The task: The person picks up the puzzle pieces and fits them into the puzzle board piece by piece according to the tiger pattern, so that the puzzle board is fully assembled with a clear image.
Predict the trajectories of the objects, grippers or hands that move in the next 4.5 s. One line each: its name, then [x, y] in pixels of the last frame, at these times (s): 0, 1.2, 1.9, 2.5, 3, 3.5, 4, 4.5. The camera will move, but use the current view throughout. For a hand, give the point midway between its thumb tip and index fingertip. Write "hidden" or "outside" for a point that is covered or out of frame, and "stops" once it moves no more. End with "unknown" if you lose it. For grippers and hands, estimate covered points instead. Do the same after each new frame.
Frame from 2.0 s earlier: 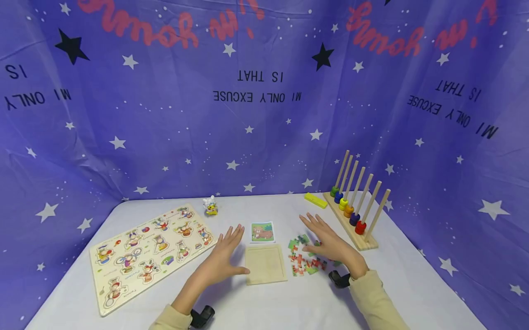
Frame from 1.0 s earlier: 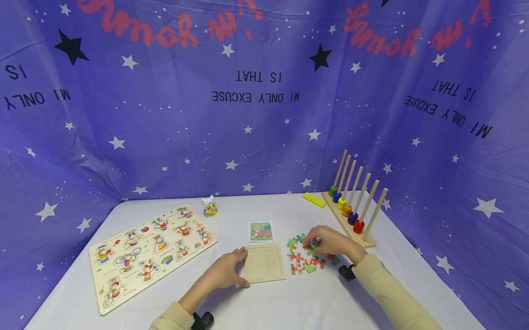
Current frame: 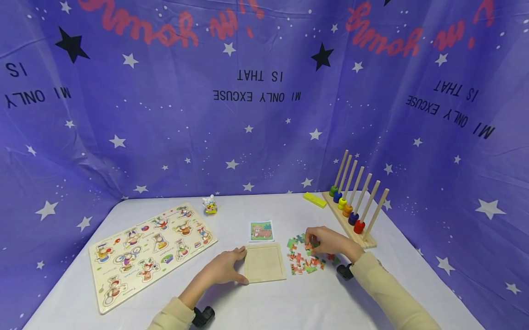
green and orange corner puzzle piece: [309, 247] [301, 248] [287, 251] [266, 251] [256, 251] stops
right hand: [308, 251] [298, 249] [287, 252] [264, 254] [253, 252] stops

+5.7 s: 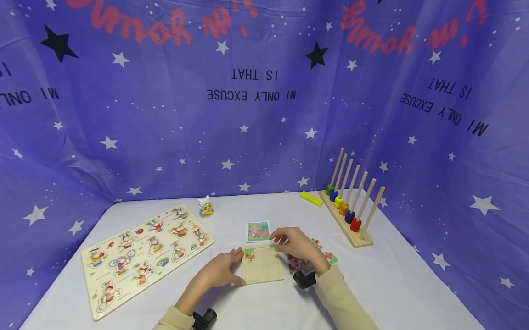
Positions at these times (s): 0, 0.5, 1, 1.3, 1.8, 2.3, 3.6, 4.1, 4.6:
green edge puzzle piece: [290, 243] [290, 243] [290, 243] [290, 242] [290, 242] [285, 238] [260, 249] stops
right hand: [272, 245] [289, 239] [290, 244] [290, 244] [293, 240] [285, 237] [259, 251] stops

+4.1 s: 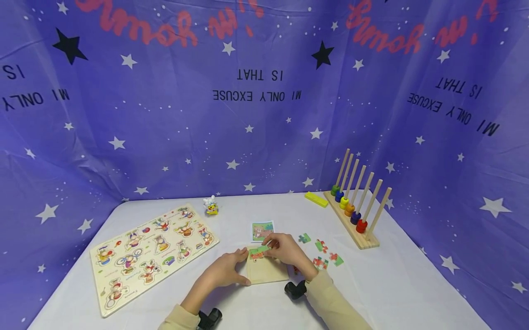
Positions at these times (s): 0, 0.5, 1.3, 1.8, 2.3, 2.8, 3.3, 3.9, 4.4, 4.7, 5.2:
right hand: [262, 251] [262, 251] [265, 255] [264, 255] [277, 245] [295, 238] [303, 239] [302, 241] [302, 242] [299, 242] [296, 237]

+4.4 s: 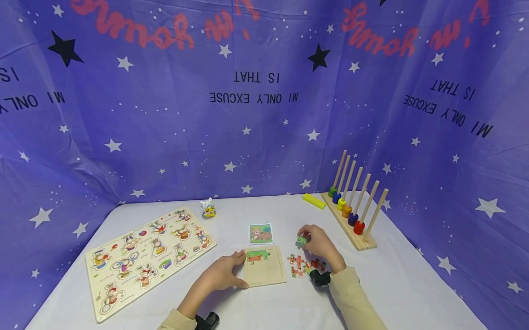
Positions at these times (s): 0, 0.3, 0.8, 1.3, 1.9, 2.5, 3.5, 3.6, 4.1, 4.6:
green and blue corner puzzle piece: [301, 241] [299, 241] [295, 239] [285, 242] [275, 250] [271, 253] stops
right hand: [300, 244] [297, 244] [293, 239] [284, 242] [273, 248] [270, 250] [271, 256] [271, 256] [272, 251] [281, 247]

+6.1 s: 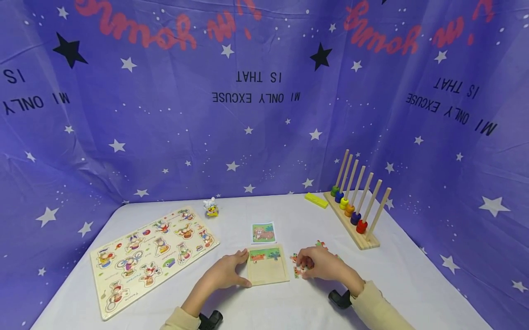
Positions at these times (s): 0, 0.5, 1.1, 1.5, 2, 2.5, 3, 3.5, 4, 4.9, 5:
orange tiger face puzzle piece: [300, 271] [298, 268] [279, 262] [269, 264] [259, 265] stops
right hand: [299, 273] [298, 268] [276, 262] [267, 263] [259, 265] [255, 262] [254, 264] [255, 267] [254, 267] [281, 252] [285, 251]

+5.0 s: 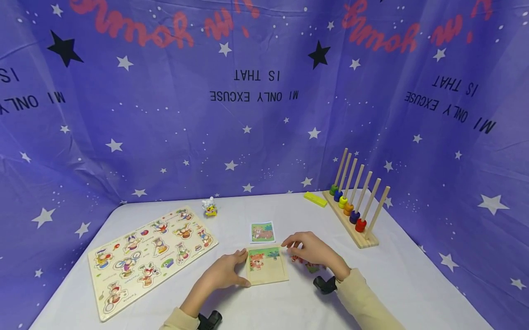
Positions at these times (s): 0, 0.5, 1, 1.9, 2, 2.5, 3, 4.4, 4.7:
orange tiger body puzzle piece: [295, 258] [295, 258] [296, 258] [288, 253] [284, 253] [270, 259] [265, 262] stops
right hand: [284, 250] [295, 256] [294, 258] [283, 249] [279, 249] [268, 255] [262, 258] [265, 265] [263, 264]

